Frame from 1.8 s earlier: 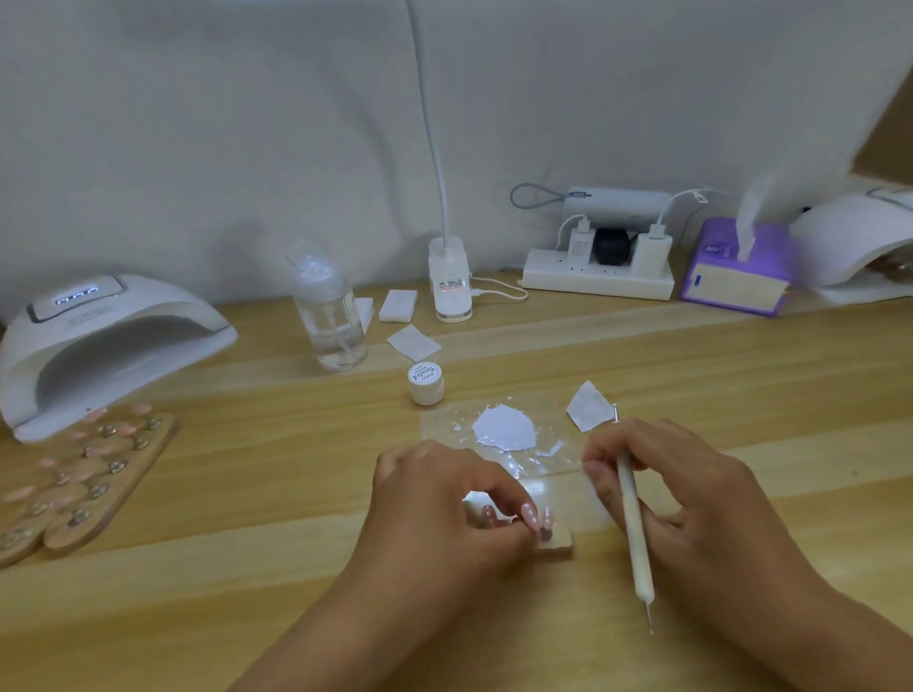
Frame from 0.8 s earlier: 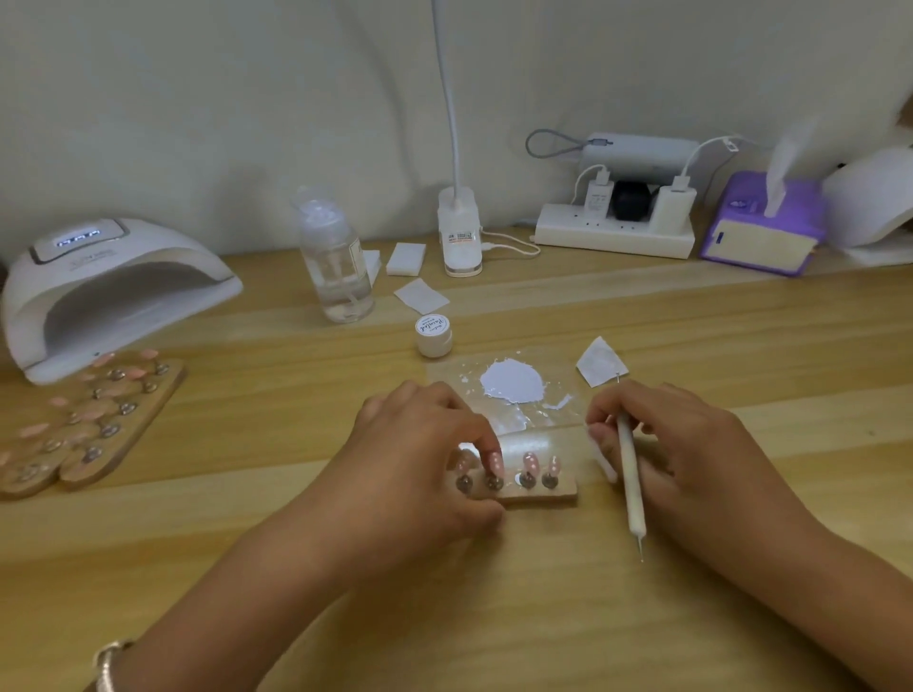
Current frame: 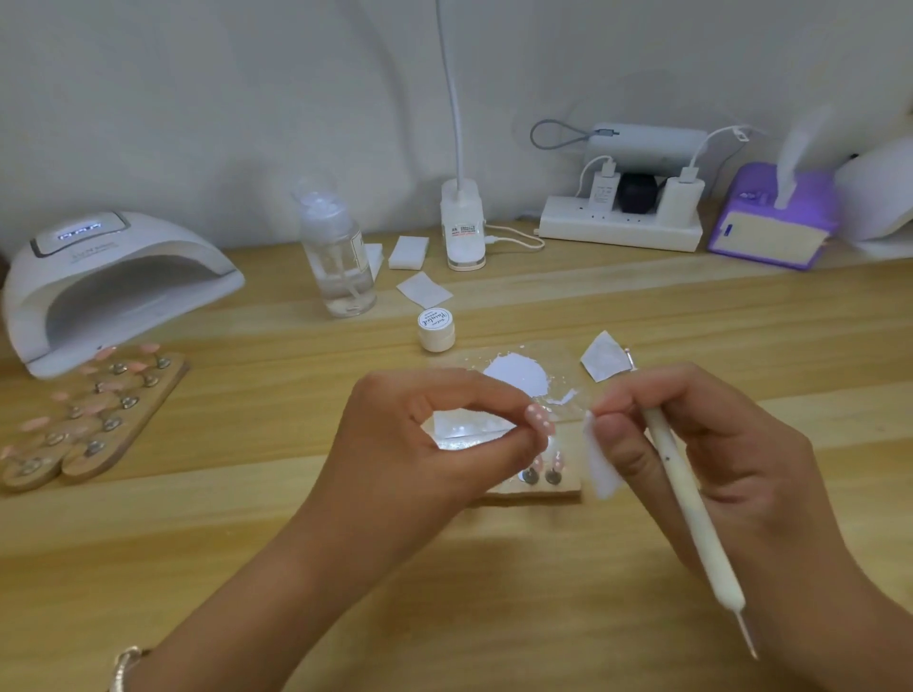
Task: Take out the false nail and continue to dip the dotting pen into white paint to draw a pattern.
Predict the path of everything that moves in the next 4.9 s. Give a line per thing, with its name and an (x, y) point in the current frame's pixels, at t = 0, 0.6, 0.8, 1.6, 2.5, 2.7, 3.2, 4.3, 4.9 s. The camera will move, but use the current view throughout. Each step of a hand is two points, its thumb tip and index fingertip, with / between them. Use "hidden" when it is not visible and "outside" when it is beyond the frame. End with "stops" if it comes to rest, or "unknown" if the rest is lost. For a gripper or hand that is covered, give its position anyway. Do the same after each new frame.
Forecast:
white dotting pen: (689, 499) (707, 518) (707, 518) (703, 517) (733, 456) (703, 483) (692, 515) (741, 509) (721, 502)
small white wipe: (601, 459) (601, 464) (601, 466) (603, 465) (639, 413) (613, 435) (599, 463) (614, 463) (607, 459)
pink dotted false nail on a metal stand: (539, 419) (568, 436) (573, 440) (580, 447) (580, 459) (554, 423) (559, 431) (553, 416) (574, 435)
left hand: (536, 435)/(547, 428) (567, 429)/(568, 431) (573, 435)/(576, 435) (583, 448)/(585, 448) (580, 462)/(581, 469) (557, 437)/(565, 437) (567, 449)/(563, 440) (579, 432)/(555, 433) (604, 447)/(582, 437)
right hand: (594, 421)/(602, 421) (608, 425)/(622, 428) (605, 423)/(613, 422) (597, 420)/(604, 419) (639, 379)/(647, 383) (614, 401)/(613, 394) (594, 438)/(592, 435) (612, 431)/(616, 421) (607, 423)/(612, 417)

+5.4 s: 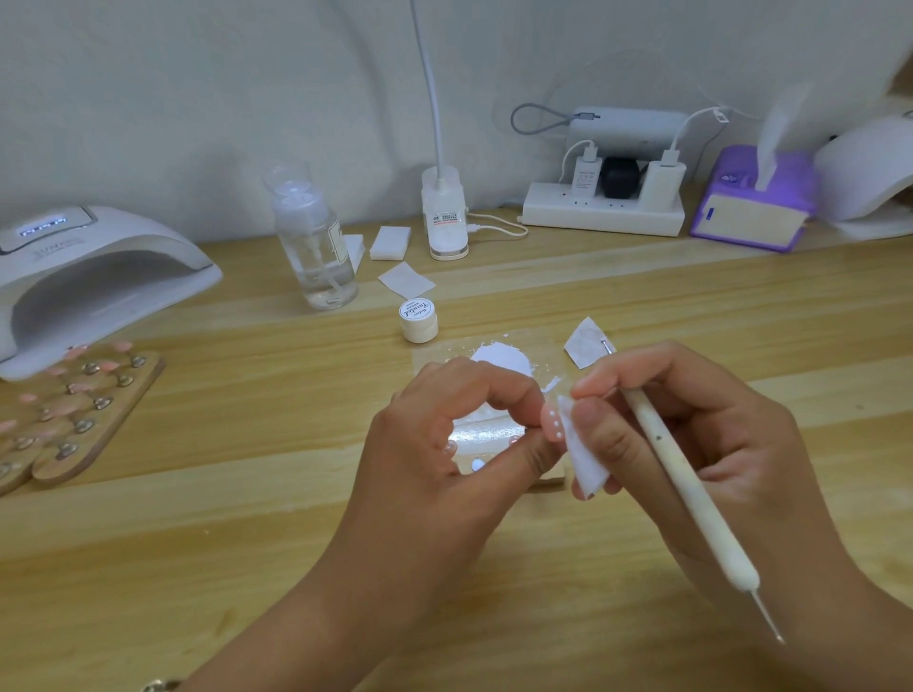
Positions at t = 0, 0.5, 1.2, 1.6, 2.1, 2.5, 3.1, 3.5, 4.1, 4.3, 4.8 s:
white dotting pen: (689, 488) (685, 484) (700, 433) (654, 407) (633, 417) (646, 339) (674, 387) (653, 420) (638, 424) (648, 428) (651, 419)
small white wipe: (582, 449) (584, 450) (608, 408) (611, 398) (598, 409) (611, 351) (599, 352) stops
wooden holder with dotted false nails: (531, 481) (531, 481) (531, 481) (531, 481) (531, 481) (531, 481) (478, 468) (480, 460) stops
pink dotted false nail on a metal stand: (552, 424) (561, 438) (530, 414) (484, 434) (482, 454) stops
left hand: (585, 432)/(556, 424) (581, 444)/(565, 418) (562, 419)/(541, 422) (501, 455)/(505, 440) (505, 472)/(502, 461) (474, 510)/(472, 433) (424, 491)/(418, 469) (424, 490)/(419, 473) stops
right hand: (579, 414)/(584, 408) (581, 414)/(582, 409) (605, 373)/(608, 373) (603, 378)/(598, 385) (593, 396)/(584, 385) (605, 328)/(608, 322) (682, 378)/(659, 341) (653, 396)/(614, 373) (661, 381)/(616, 373) (668, 383)/(634, 376) (620, 397)/(635, 374)

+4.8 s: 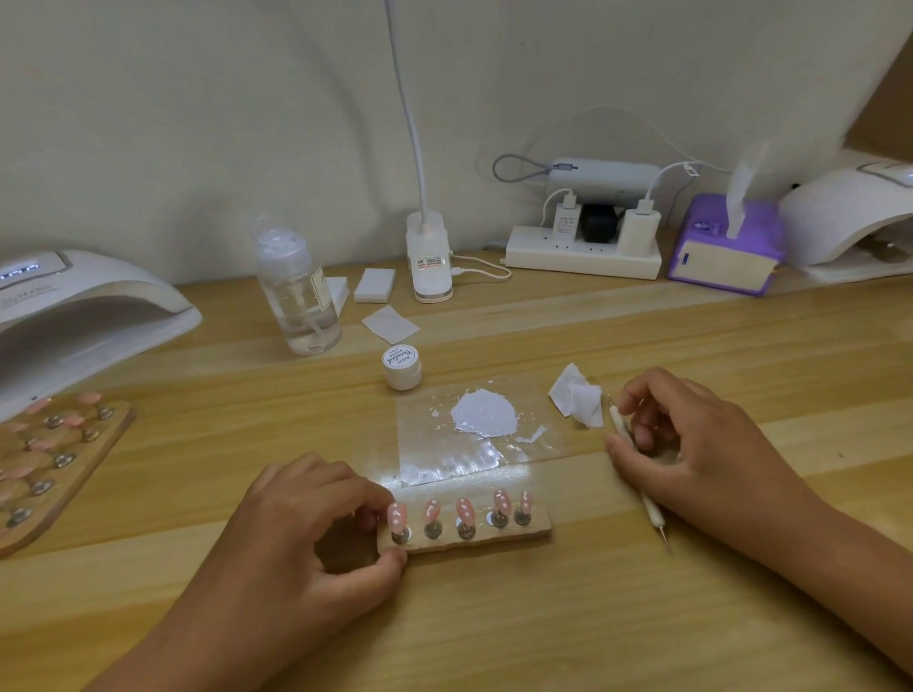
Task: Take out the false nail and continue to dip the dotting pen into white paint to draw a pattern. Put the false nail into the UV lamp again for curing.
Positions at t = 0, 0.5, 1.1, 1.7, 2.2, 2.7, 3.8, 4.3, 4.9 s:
wooden holder with dotted false nails: (465, 529) (464, 528) (463, 529) (633, 392) (858, 325) (835, 332) (855, 310) (824, 289) (822, 288)
pink dotted false nail on a metal stand: (501, 507) (501, 507) (501, 507) (619, 406) (834, 354) (793, 365) (829, 345) (798, 312) (801, 310)
pink dotted false nail on a metal stand: (465, 515) (465, 515) (465, 515) (592, 411) (812, 357) (769, 360) (807, 344) (783, 318) (785, 315)
wooden holder with false nails: (882, 250) (882, 250) (882, 250) (882, 250) (882, 250) (882, 250) (882, 250) (893, 248) outside
left hand: (403, 561)/(398, 544) (402, 563)/(399, 543) (402, 562)/(401, 541) (533, 450)/(519, 447) (778, 349)/(757, 358) (759, 359)/(752, 360) (778, 357)/(763, 345) (785, 337)/(743, 330) (783, 333)/(750, 330)
right hand: (606, 448)/(620, 426) (594, 433)/(614, 418) (607, 411)/(616, 397) (710, 409)/(665, 357) outside (804, 375)/(784, 343) outside (881, 253)/(901, 264) outside

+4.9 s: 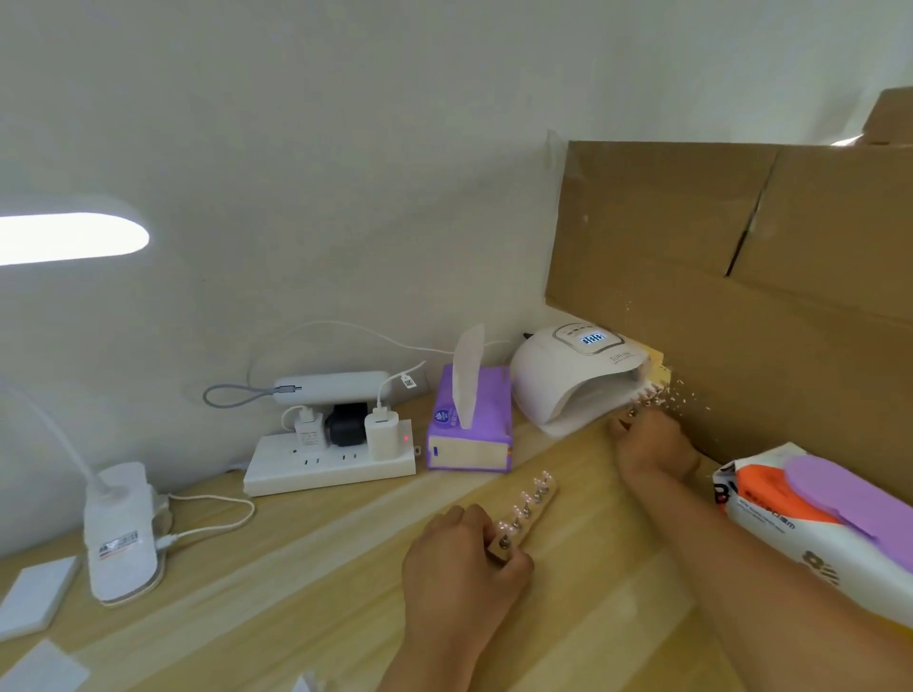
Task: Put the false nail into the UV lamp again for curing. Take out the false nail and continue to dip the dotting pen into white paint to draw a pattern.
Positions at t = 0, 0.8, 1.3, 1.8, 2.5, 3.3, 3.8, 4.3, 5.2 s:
wooden holder with dotted false nails: (522, 518) (513, 501) (625, 438) (593, 417) hidden hidden hidden hidden hidden
left hand: (518, 541)/(495, 537) (474, 518)/(466, 489) (482, 524)/(471, 489) (492, 538)/(480, 526) (552, 527)/(530, 446) (521, 489)/(477, 438) unknown
right hand: (620, 418)/(632, 436) (564, 501)/(540, 471) (631, 460)/(654, 467) (594, 415)/(607, 411) (578, 348)/(569, 329) (581, 345)/(580, 326) unknown

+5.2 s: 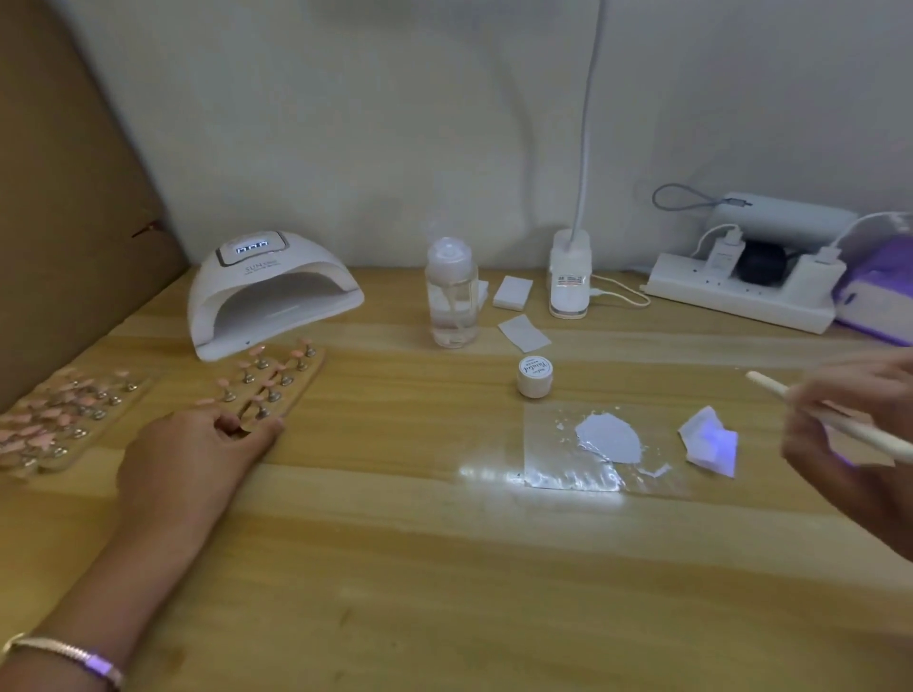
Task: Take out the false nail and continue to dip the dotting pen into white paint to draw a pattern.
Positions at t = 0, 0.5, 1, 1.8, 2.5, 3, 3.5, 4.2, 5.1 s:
white dotting pen: (747, 476) (745, 422) (733, 416) (692, 426) (681, 429) (686, 430) (688, 428) stops
rounded wooden holder with plain pink nails: (278, 402) (284, 395) (438, 569) (621, 537) stops
pink false nail on a metal stand: hidden hidden (374, 567) (561, 514) stops

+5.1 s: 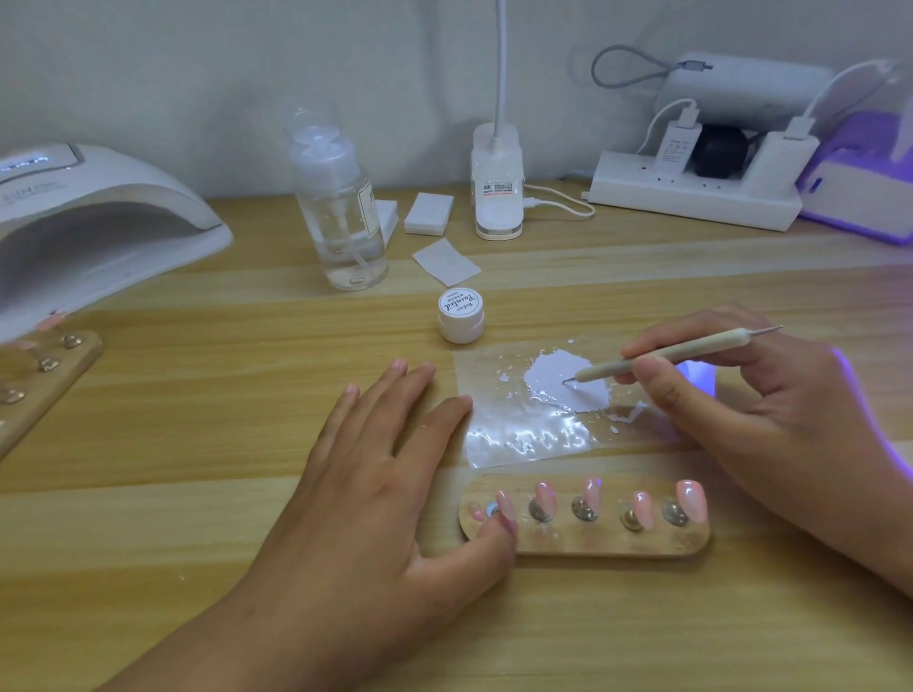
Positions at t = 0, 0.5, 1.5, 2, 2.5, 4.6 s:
white dotting pen: (671, 354) (666, 362) (679, 377) (676, 384) (708, 357) (819, 529)
pink false nail on a metal stand: (504, 505) (504, 505) (504, 505) (504, 505) (504, 505) (607, 608)
left hand: (512, 517)/(484, 388) (510, 515)/(482, 388) (508, 515)/(484, 385) (508, 513)/(481, 384) (518, 525)/(511, 406) (622, 641)/(620, 639)
right hand: (650, 360)/(630, 356) (645, 378)/(627, 367) (659, 392)/(629, 391) (664, 401)/(628, 408) (679, 368)/(657, 368) (603, 65)/(639, 167)

